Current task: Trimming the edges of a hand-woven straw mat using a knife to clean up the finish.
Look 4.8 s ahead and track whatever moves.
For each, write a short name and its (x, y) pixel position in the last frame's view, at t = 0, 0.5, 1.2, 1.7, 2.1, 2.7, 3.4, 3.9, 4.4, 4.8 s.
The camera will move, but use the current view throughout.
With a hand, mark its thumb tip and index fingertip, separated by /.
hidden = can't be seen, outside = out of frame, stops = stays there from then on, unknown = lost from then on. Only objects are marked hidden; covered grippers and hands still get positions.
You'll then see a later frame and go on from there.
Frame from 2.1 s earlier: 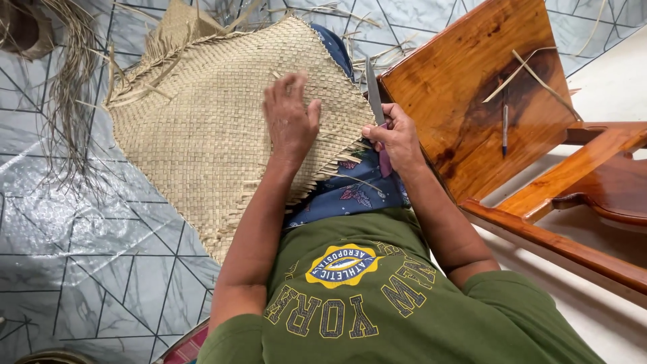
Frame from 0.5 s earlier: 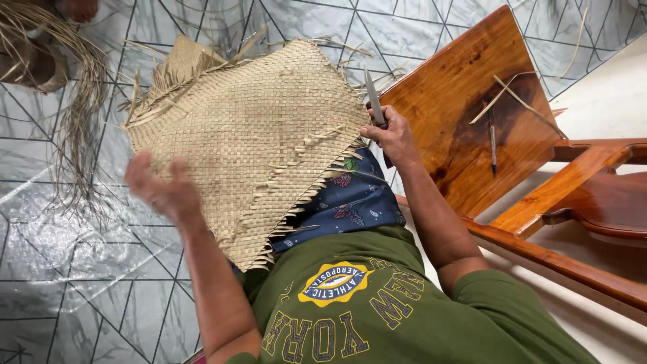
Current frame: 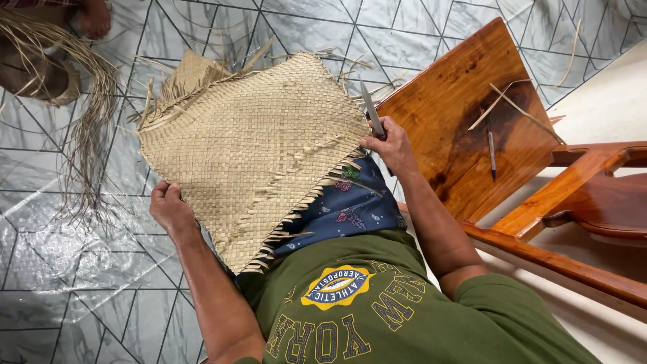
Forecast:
woven straw mat: (253, 156) (257, 155) (257, 163) (250, 162) (260, 130) (255, 146) (253, 143) (256, 141) stops
knife with purple handle: (377, 125) (352, 65) (354, 66) (385, 69) (367, 149) (362, 122) (359, 128) (356, 155) (360, 157) (355, 161)
left hand: (175, 184)/(169, 179) (178, 193)/(176, 186) (175, 202)/(171, 195) (180, 214)/(176, 210) (309, 165)/(295, 140) (321, 147)/(312, 126) (332, 119)/(328, 123) (332, 125)/(328, 124) (336, 116)/(334, 113) (342, 123)/(331, 124)
right hand: (359, 140)/(369, 127) (345, 69)/(346, 73) (346, 87)/(342, 84) (383, 92)/(383, 55) (368, 162)/(367, 138) (348, 131)/(360, 126) (350, 140)/(359, 130) (360, 165)/(358, 142) (363, 165)/(363, 143) (359, 169)/(359, 147)

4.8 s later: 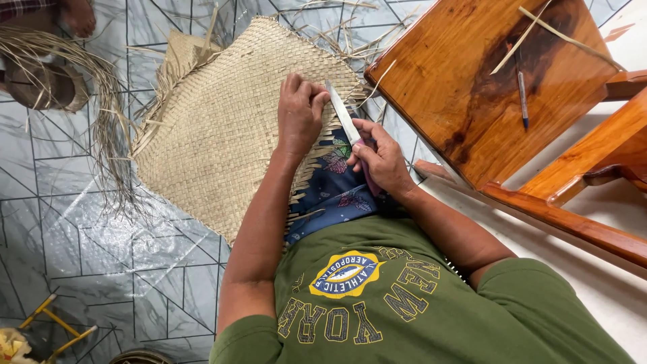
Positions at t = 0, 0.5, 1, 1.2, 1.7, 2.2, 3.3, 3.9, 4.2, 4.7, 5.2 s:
woven straw mat: (246, 129) (241, 129) (244, 130) (246, 131) (246, 129) (246, 128) (244, 127) (241, 131) (245, 122) (248, 120) (272, 92)
knife with purple handle: (353, 135) (349, 134) (350, 133) (351, 134) (348, 139) (345, 142) (335, 147) (330, 144) (355, 132) (379, 75) (404, 38)
left hand: (332, 93)/(321, 97) (310, 80)/(310, 87) (324, 115)/(313, 115) (310, 99)/(304, 99) (317, 112)/(315, 114) (315, 110)/(315, 112) (303, 120)/(302, 122) (321, 131)/(314, 127) (296, 127)/(285, 117) (284, 81)/(274, 71) (208, 140)/(162, 145)
right hand: (357, 144)/(355, 119) (354, 143)/(350, 118) (355, 144)/(352, 120) (356, 144)/(351, 119) (354, 151)/(349, 128) (349, 154)/(344, 131) (342, 160)/(336, 137) (336, 155)/(331, 136) (351, 142)/(352, 119) (357, 89)/(373, 73) (385, 54)/(392, 33)

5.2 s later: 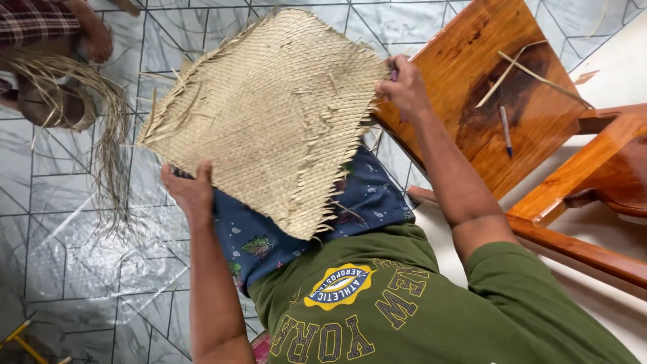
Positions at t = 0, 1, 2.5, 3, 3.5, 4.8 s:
woven straw mat: (271, 119) (245, 172) (261, 175) stops
knife with purple handle: (393, 73) (297, 53) (340, 155) (338, 155) (333, 150) (334, 150)
left hand: (209, 163)/(164, 167) (232, 245)/(234, 232) (311, 138)/(307, 142) (309, 140)/(307, 141) (307, 136)/(305, 140) (303, 142)/(301, 137)
right hand: (376, 87)/(382, 69) (311, 62)/(295, 51) (342, 167)/(333, 136) (344, 170)/(333, 140) (345, 165)/(331, 140) (348, 164)/(331, 138)

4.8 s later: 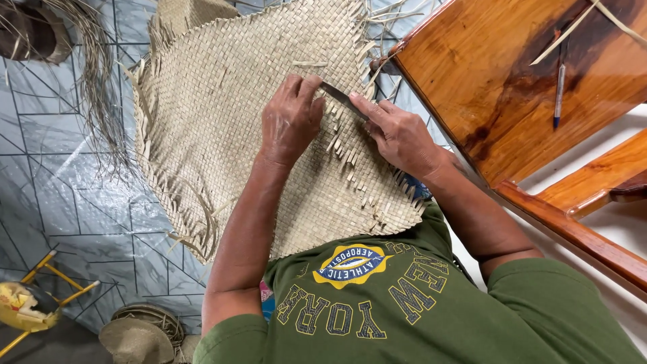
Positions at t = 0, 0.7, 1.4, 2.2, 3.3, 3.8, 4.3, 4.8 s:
woven straw mat: (268, 131) (272, 132) (275, 130) (273, 134) (259, 132) (265, 135) (265, 135) (274, 119)
knife with purple handle: (354, 107) (347, 107) (343, 97) (344, 104) (382, 75) (386, 71) stops
left hand: (317, 94)/(316, 87) (312, 85)/(310, 90) (317, 94)/(314, 99) (318, 90)/(316, 82) (333, 93)/(324, 67) (336, 90)/(327, 64) (335, 91)/(327, 64) (206, 85)/(211, 68)
right hand: (368, 124)/(351, 93) (369, 126)/(350, 95) (364, 115)/(344, 90) (363, 123)/(351, 93) (360, 103)/(378, 57) (365, 98)/(383, 58) stops

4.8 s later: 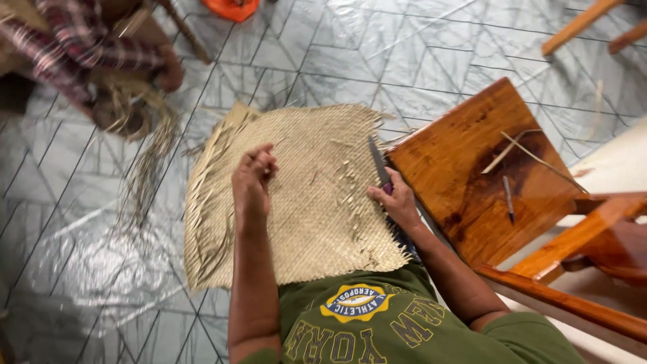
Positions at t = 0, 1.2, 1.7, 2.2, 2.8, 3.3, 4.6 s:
woven straw mat: (293, 197) (283, 199) (283, 186) (283, 191) stops
knife with purple handle: (382, 174) (384, 166) (348, 123) (359, 118) (318, 110) (324, 109) (322, 104)
left hand: (264, 157)/(269, 148) (350, 198)/(342, 196) (376, 246)/(373, 240) (378, 251)/(376, 244) (385, 256)/(381, 244) (386, 248)/(382, 240) (378, 225)/(376, 221)
right hand: (365, 191)/(380, 171) (372, 181)/(376, 172) (346, 130)/(355, 130) (355, 117)/(358, 120) (327, 118)/(333, 112) (330, 118)/(336, 110) (324, 112)/(331, 101)

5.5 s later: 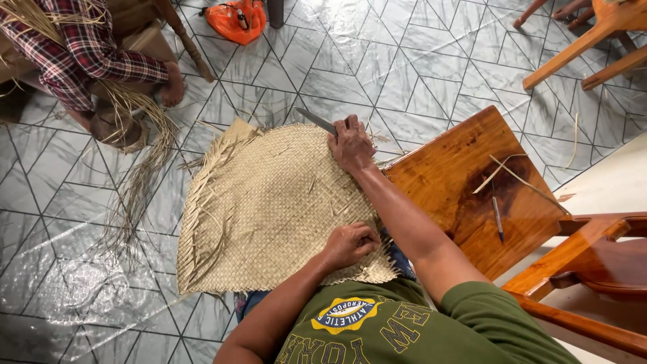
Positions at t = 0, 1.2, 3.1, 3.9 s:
knife with purple handle: (331, 128) (330, 124) (330, 126) (363, 112)
left hand: (377, 246)/(376, 241) (377, 244)/(375, 240) outside (326, 187)/(322, 182)
right hand: (330, 135)/(337, 127) (329, 131)/(337, 123) (332, 131)/(336, 123) (349, 125)/(361, 123)

